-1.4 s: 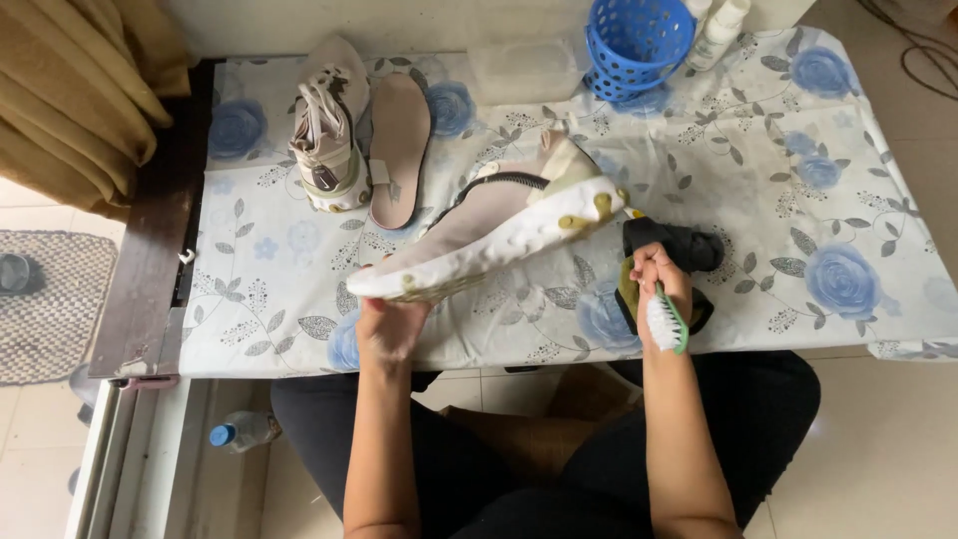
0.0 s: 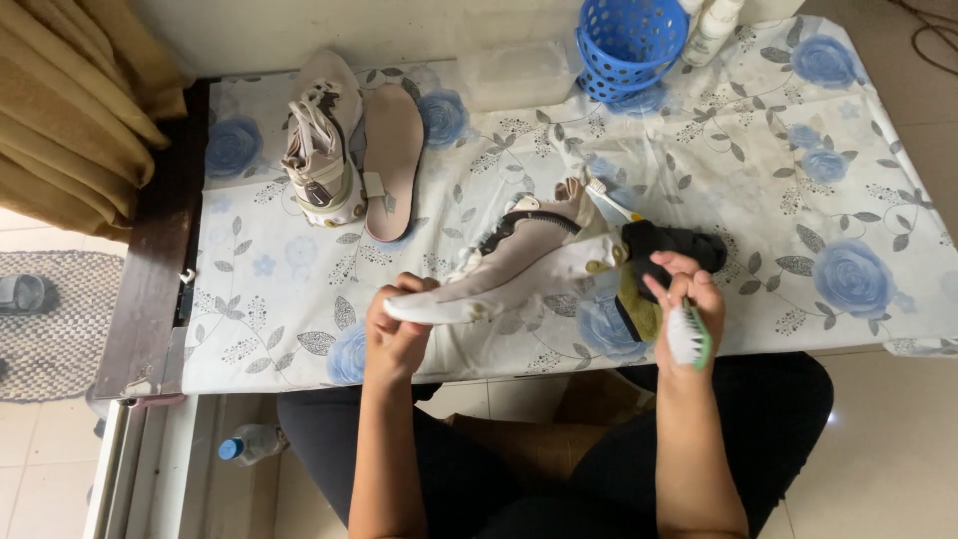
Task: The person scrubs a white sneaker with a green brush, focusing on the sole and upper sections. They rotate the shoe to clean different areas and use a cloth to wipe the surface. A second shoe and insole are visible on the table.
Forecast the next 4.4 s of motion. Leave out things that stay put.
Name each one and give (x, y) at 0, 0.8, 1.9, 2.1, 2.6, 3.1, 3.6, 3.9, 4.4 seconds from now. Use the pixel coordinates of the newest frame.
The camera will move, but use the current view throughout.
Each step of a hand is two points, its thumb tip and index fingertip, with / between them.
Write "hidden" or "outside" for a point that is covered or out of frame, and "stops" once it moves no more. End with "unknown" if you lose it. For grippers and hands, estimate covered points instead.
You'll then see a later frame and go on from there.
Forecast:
white and pale pink sneaker: (516, 258) (520, 244) (536, 253) (540, 258) (553, 232) (541, 240) (520, 247) (517, 251) (518, 254)
green scrub brush with white bristles: (689, 329) (559, 341) (571, 364) (613, 302) (584, 340) (616, 295) (562, 347) (566, 342) (590, 292)
left hand: (415, 322)/(407, 316) (534, 338)/(529, 324) (562, 351)/(560, 335) (569, 352)/(559, 337) (589, 334)/(583, 313) (568, 331)/(568, 316) (547, 338)/(540, 322) (542, 345)/(533, 332) (541, 349)/(534, 338)
right hand: (705, 277)/(682, 318) (577, 278)/(591, 303) (594, 304)/(618, 332) (631, 257)/(635, 291) (614, 287)/(634, 323) (641, 249)/(644, 291) (576, 285)/(599, 314) (570, 276)/(593, 304) (590, 235)/(616, 262)

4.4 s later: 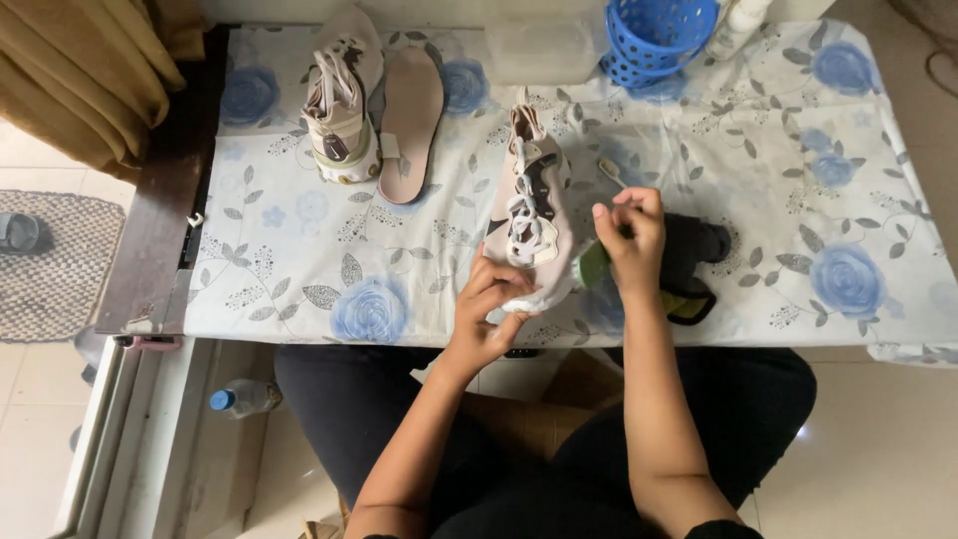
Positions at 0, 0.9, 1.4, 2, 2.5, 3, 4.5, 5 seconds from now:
white and pale pink sneaker: (530, 213) (547, 211) (556, 208) (556, 211) (551, 211) (539, 209) (561, 212) (559, 206)
green scrub brush with white bristles: (593, 264) (573, 314) (630, 272) (603, 290) (593, 277) (582, 284) (618, 273) (581, 304)
left hand: (544, 306)/(538, 296) (570, 305)/(567, 292) (579, 296)/(572, 283) (572, 303)/(568, 288) (559, 307)/(551, 294) (550, 304)/(541, 292) (586, 299)/(581, 283) (590, 293)/(584, 274)
right hand: (598, 207)/(621, 237) (600, 257)/(626, 295) (669, 229)/(676, 269) (629, 223)/(646, 265) (592, 217)/(616, 246) (574, 219)/(605, 243) (660, 217)/(656, 243) (624, 243)/(639, 284)

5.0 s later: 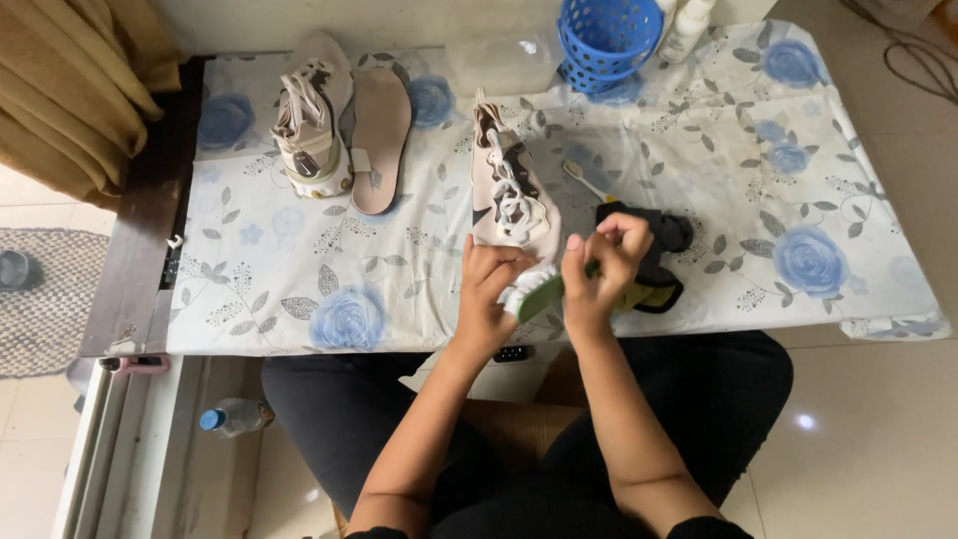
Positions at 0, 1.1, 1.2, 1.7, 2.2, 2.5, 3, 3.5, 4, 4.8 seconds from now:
white and pale pink sneaker: (512, 202) (476, 193) (475, 195) (476, 198) (479, 201) (488, 206) (493, 213) (491, 209) (475, 203) (458, 191)
green scrub brush with white bristles: (539, 293) (531, 241) (532, 234) (514, 263) (534, 222) (549, 224) (534, 284) (540, 272) (535, 222) (507, 224)
left hand: (548, 283)/(539, 265) (492, 271)/(482, 261) (488, 269)/(478, 260) (481, 272)/(471, 267) (479, 274)/(471, 268) (499, 290)/(491, 278) (503, 296)/(495, 283) (510, 295)/(502, 282) (471, 279)/(465, 270) (442, 270)/(437, 262)
right hand: (572, 232)/(593, 272) (558, 173)/(559, 199) (555, 173)/(560, 186) (518, 194)/(538, 221) (538, 163)/(556, 196) (545, 177)/(571, 203) (513, 228)/(546, 245) (528, 214)/(549, 236) (527, 186)/(548, 212) (493, 179)/(513, 206)

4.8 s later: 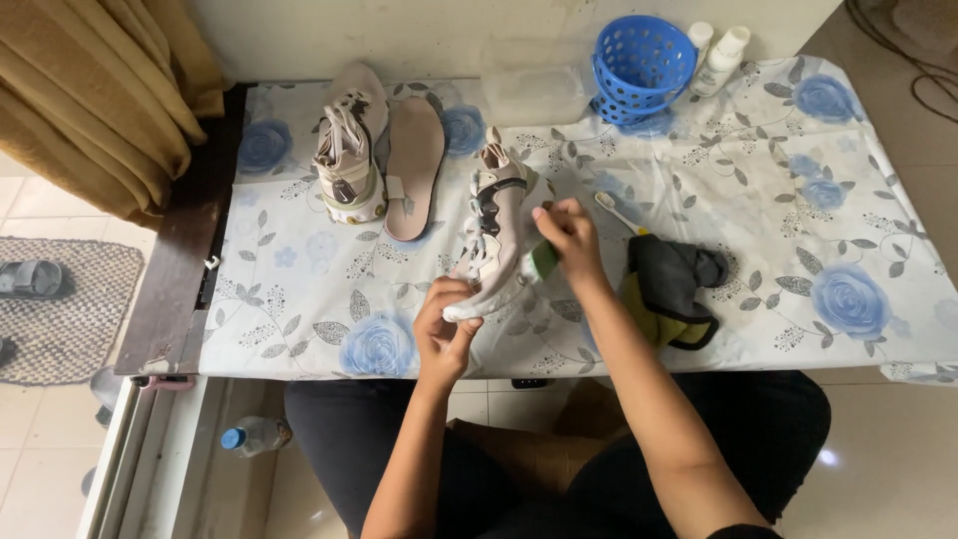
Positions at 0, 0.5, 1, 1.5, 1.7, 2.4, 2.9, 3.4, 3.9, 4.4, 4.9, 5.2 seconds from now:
white and pale pink sneaker: (501, 232) (508, 231) (526, 241) (535, 224) (536, 227) (539, 215) (538, 223) (547, 226) (563, 222) (576, 218) (578, 206) (609, 220)
green scrub brush with white bristles: (542, 259) (516, 330) (583, 298) (563, 320) (591, 294) (620, 284) (639, 321) (645, 319) (632, 318) (636, 314) (649, 322) (729, 270)
left hand: (484, 311)/(478, 302) (498, 318)/(492, 308) (539, 327)/(533, 312) (555, 311)/(556, 302) (555, 310)/(553, 297) (556, 302)/(563, 293) (533, 318)/(538, 300) (527, 307)/(532, 278) (565, 293)/(569, 287) (576, 285)/(579, 271) (546, 251)/(551, 218) (637, 255)/(603, 216)
right hand: (529, 215)/(548, 241) (509, 264)/(548, 291) (608, 244)/(624, 284) (593, 261)/(611, 301) (619, 243)/(634, 278) (650, 237)/(665, 268) (682, 271)/(682, 305) (690, 280)/(688, 310) (676, 275)/(672, 306) (687, 272)/(688, 306) (697, 271)/(685, 307) (783, 224)/(761, 239)

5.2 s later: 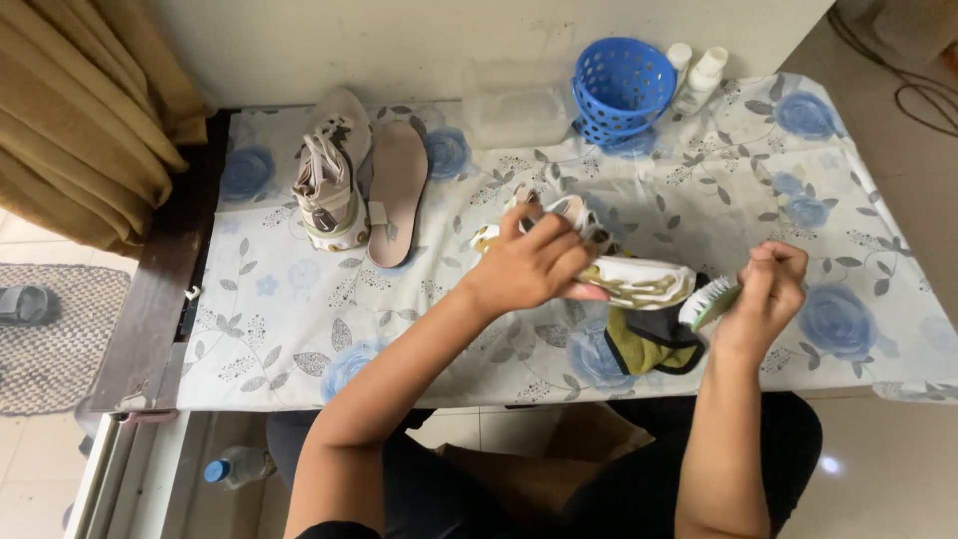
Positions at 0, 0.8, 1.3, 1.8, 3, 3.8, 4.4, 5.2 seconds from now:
white and pale pink sneaker: (584, 262) (525, 265) (469, 287) (422, 279) (438, 277) (442, 286) (444, 288) (436, 296)
green scrub brush with white bristles: (711, 302) (674, 309) (613, 299) (538, 258) (555, 238) (534, 288) (547, 264) (549, 290)
left hand: (612, 297)/(578, 258) (614, 313)/(590, 291) (567, 305)/(543, 289) (516, 273)/(492, 266) (520, 269)/(501, 265) (510, 280)/(503, 277) (528, 282)/(508, 280) (523, 306)/(506, 292)
right hand: (762, 257)/(742, 271) (696, 277)/(696, 303) (639, 250)/(650, 280) (541, 210)/(565, 233) (560, 205)/(586, 227) (524, 234)/(554, 255) (545, 218)/(565, 237) (534, 238)/(559, 255)

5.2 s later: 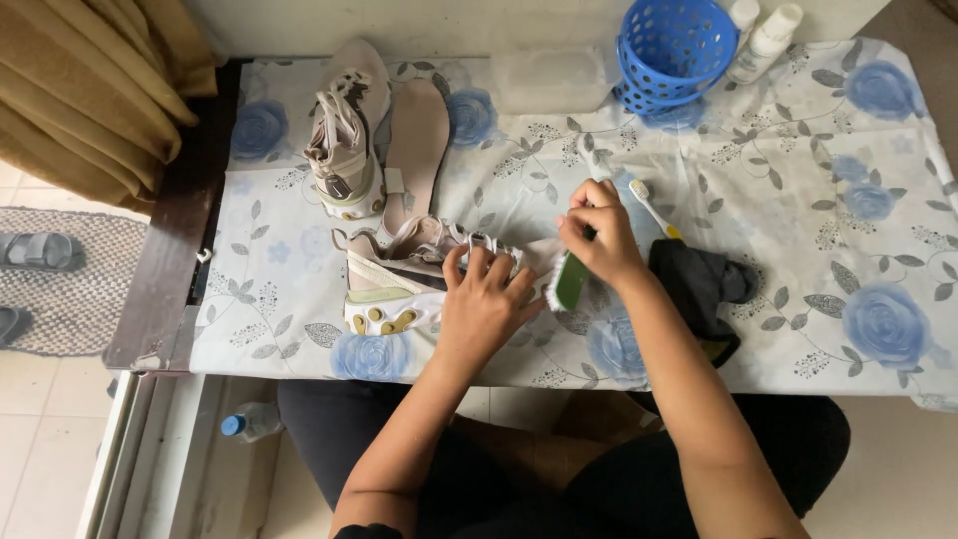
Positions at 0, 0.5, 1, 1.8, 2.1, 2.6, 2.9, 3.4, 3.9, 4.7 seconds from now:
green scrub brush with white bristles: (569, 279) (589, 245) (571, 280) (576, 271) (572, 273) (586, 243) (580, 237) (571, 266) (569, 257) (581, 253)
right hand: (557, 220)/(583, 240) (589, 195)/(616, 218) (558, 222)/(590, 239) (572, 213)/(585, 231) (557, 219)/(581, 236) (588, 194)/(606, 215) (587, 188)/(604, 216) (569, 214)/(587, 235) (569, 201)/(584, 227) (580, 198)/(595, 222)

